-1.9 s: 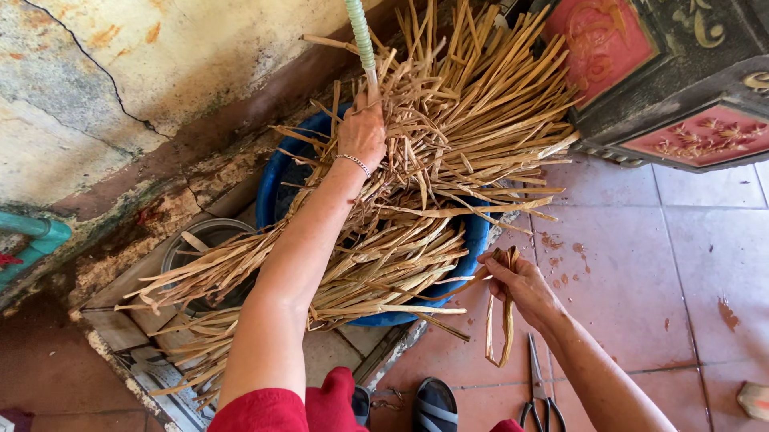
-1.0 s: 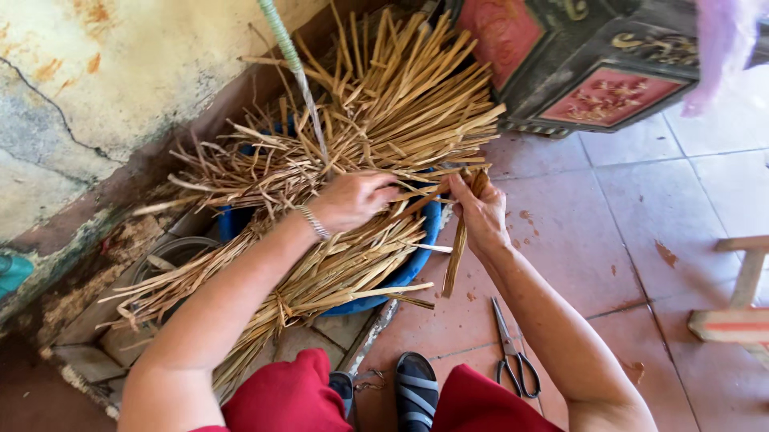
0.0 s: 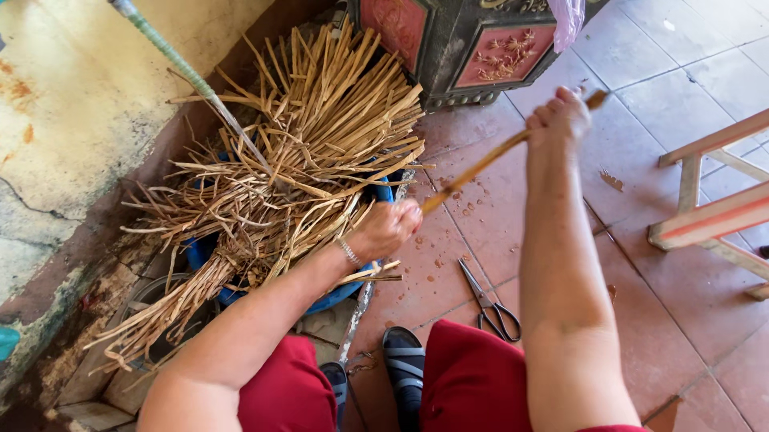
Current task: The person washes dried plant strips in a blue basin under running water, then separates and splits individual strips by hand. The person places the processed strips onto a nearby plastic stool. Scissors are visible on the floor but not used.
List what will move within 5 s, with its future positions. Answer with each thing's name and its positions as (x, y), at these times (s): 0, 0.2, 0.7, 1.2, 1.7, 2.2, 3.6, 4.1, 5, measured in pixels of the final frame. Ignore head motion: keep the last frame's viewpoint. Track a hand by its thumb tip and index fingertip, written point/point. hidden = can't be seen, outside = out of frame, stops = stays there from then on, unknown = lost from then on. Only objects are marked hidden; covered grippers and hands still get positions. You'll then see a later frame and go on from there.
small bunch of dried plant strips: (481, 166) (487, 186) (511, 195) (540, 176) (463, 209) (407, 217) (441, 182) (475, 173) (544, 196)
left hand: (420, 207)/(416, 223) (413, 227)/(409, 239) (354, 262)/(353, 267) (334, 250)/(331, 239) (336, 219)/(334, 217) (358, 221)/(350, 201) (436, 145)/(433, 153) (459, 193)/(455, 208) (405, 284)/(394, 293)
right hand: (569, 87)/(563, 93) (596, 113)/(582, 115) (660, 141)/(648, 141) (636, 107)/(627, 109) (437, 163)/(432, 165) (374, 181)/(378, 183) (451, 111)/(437, 121) (531, 110)/(517, 117) (651, 147)/(644, 147)

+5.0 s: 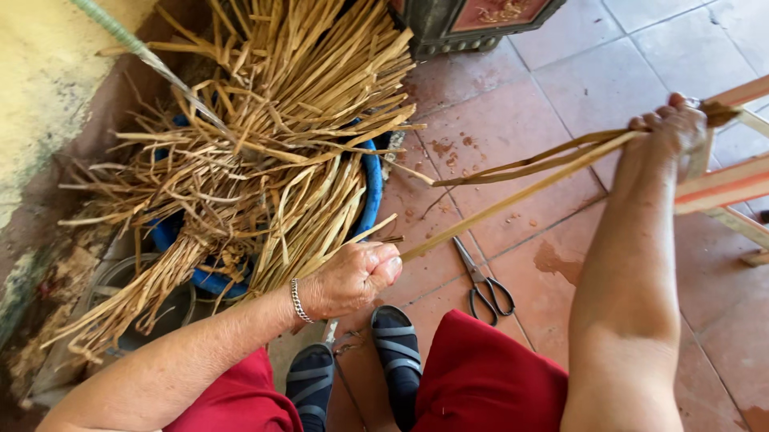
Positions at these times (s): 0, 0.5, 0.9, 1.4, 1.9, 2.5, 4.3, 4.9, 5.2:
small bunch of dried plant strips: (559, 162) (581, 168) (547, 141) (445, 170) (408, 167) (470, 121) hidden (385, 242) (379, 255)
large bundle of dried plant strips: (312, 228) (312, 228) (312, 228) (312, 228) (312, 228) (312, 228) (270, 279) (253, 281) (250, 274)
left hand: (396, 266)/(384, 275) (310, 268)/(309, 258) (317, 186)/(301, 178) (367, 169)/(368, 161) (385, 128)/(394, 151) (392, 210)/(389, 230) (283, 286)/(282, 282) (275, 249)/(276, 247) (281, 233)/(283, 229)
right hand: (689, 102)/(680, 102) (699, 104)/(689, 107) (634, 57)/(632, 60) (416, 115)/(408, 120) (396, 91)/(383, 105) (557, 33)/(551, 40) unknown

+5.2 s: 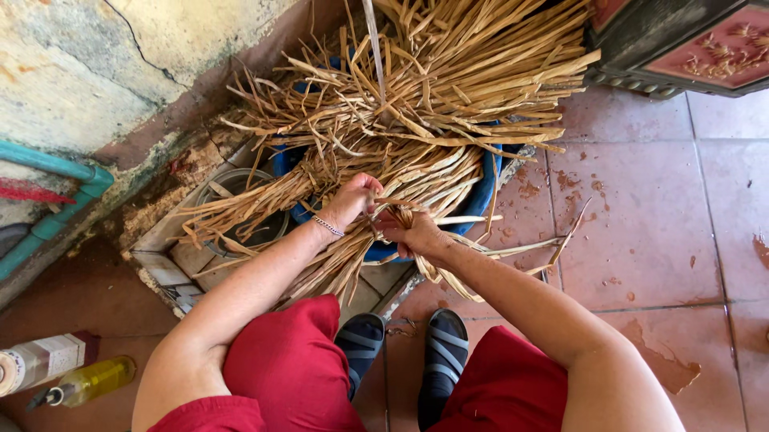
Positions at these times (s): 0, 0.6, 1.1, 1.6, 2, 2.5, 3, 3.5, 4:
small bunch of dried plant strips: (463, 250) (458, 251) (434, 252) (510, 211) (681, 177) (642, 234) (606, 226) (622, 201) (623, 178)
large bundle of dried plant strips: (373, 218) (367, 226) (369, 226) (383, 228) (347, 201) (340, 202) stops
left hand: (379, 192)/(382, 189) (360, 174)/(362, 176) (373, 259)/(349, 203) (378, 273)/(364, 207) (319, 223)/(351, 183) (424, 239)/(417, 238) (497, 171)/(500, 167) (641, 139)/(620, 165) (608, 174)/(601, 197)
right hand: (384, 235)/(381, 226) (383, 225)/(385, 225) (385, 212)/(387, 211) (478, 165)/(485, 162) (707, 98)/(724, 98) (602, 158)/(618, 156) (595, 153)/(585, 157) (670, 125)/(636, 124) (711, 101)/(681, 109)

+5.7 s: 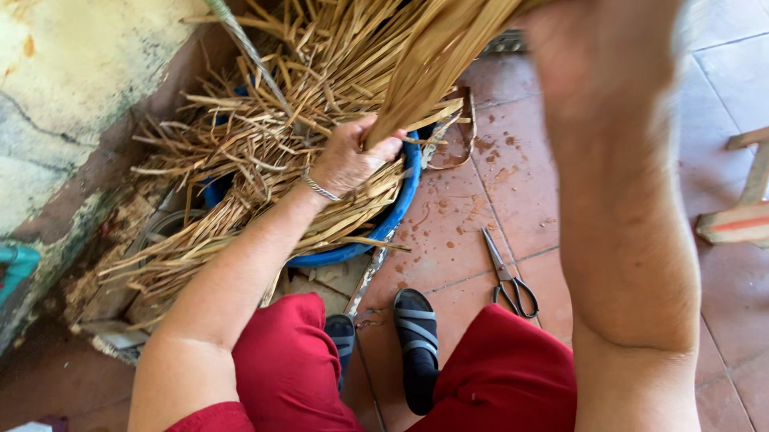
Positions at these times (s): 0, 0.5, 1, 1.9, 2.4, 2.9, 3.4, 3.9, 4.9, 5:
small bunch of dried plant strips: (427, 72) (338, 184) (318, 213) (389, 132) (599, 121) (504, 146) (453, 140) (453, 136) (453, 136) (444, 137)
faded red plastic stool: (739, 210) (739, 210) (739, 210) (739, 210) (739, 210) (739, 210) (739, 210) (739, 210) (739, 210) outside
large bundle of dried plant strips: (264, 234) (264, 234) (261, 257) (351, 194) stops
left hand: (400, 152)/(392, 130) (288, 218)/(294, 183) (295, 238)/(309, 206) (327, 214)/(314, 172) (353, 202)/(349, 170) (464, 164)/(467, 148) (418, 145)/(407, 140) (435, 142)/(415, 135) (440, 167)/(433, 156) (433, 168)/(427, 159)

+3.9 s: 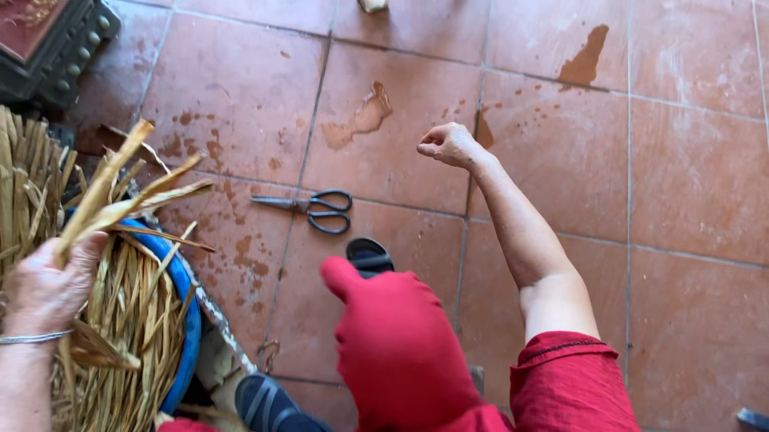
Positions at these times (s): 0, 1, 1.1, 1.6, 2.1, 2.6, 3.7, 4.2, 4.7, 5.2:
small bunch of dried plant strips: (84, 228) (142, 195) (141, 203) (178, 209) (121, 199) (101, 218) (304, 40) outside outside outside
faded red plastic stool: (374, 5) (374, 5) outside outside outside outside outside stops
left hand: (97, 240)/(86, 250) (182, 214)/(170, 212) (182, 220)/(171, 219) (175, 225)/(177, 221) (151, 222)/(134, 220) (129, 233)/(100, 229) (252, 161)/(238, 166) (281, 40)/outside (120, 235)/(89, 219) (181, 314)/(147, 305)
right hand: (420, 148)/(423, 144) outside outside outside outside (393, 48)/(363, 61) outside outside outside (226, 237)/(207, 226)

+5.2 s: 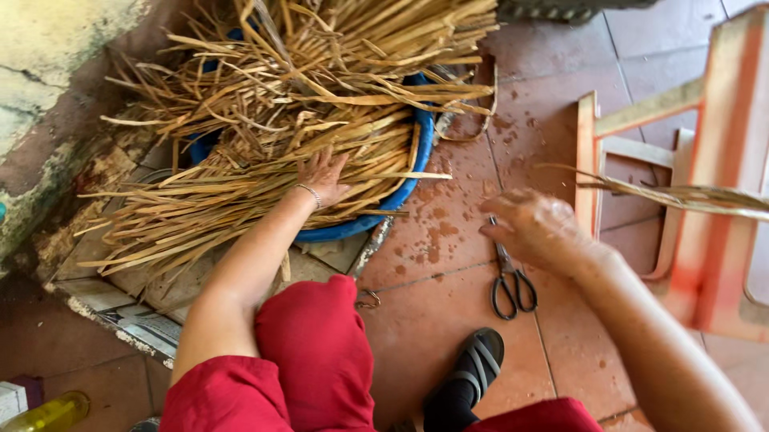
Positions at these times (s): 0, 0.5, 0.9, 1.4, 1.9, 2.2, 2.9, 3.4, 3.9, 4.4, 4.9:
single dried plant strip: hidden (348, 164) (383, 144) (442, 124) (475, 98) (477, 103) (514, 115) (532, 141) (526, 140) (428, 165) (428, 137)
left hand: (347, 187)/(343, 157) (357, 166)/(354, 164) (370, 164)/(369, 158) (473, 112)/(480, 99) (491, 78)/(484, 111) (489, 95)/(488, 124) (499, 137)/(490, 162) (479, 175)/(468, 198) (444, 190)/(433, 213) (427, 153)/(421, 177) (393, 133)/(400, 109)
right hand: (488, 234)/(485, 210) (429, 232)/(428, 218) (448, 132)/(429, 133) (491, 88)/(478, 83) (514, 45)/(483, 63) (508, 51)/(495, 58) (596, 34)/(583, 36) (671, 43)/(657, 41) (696, 32)/(673, 32) (427, 175)/(414, 120) (456, 151)/(448, 147)

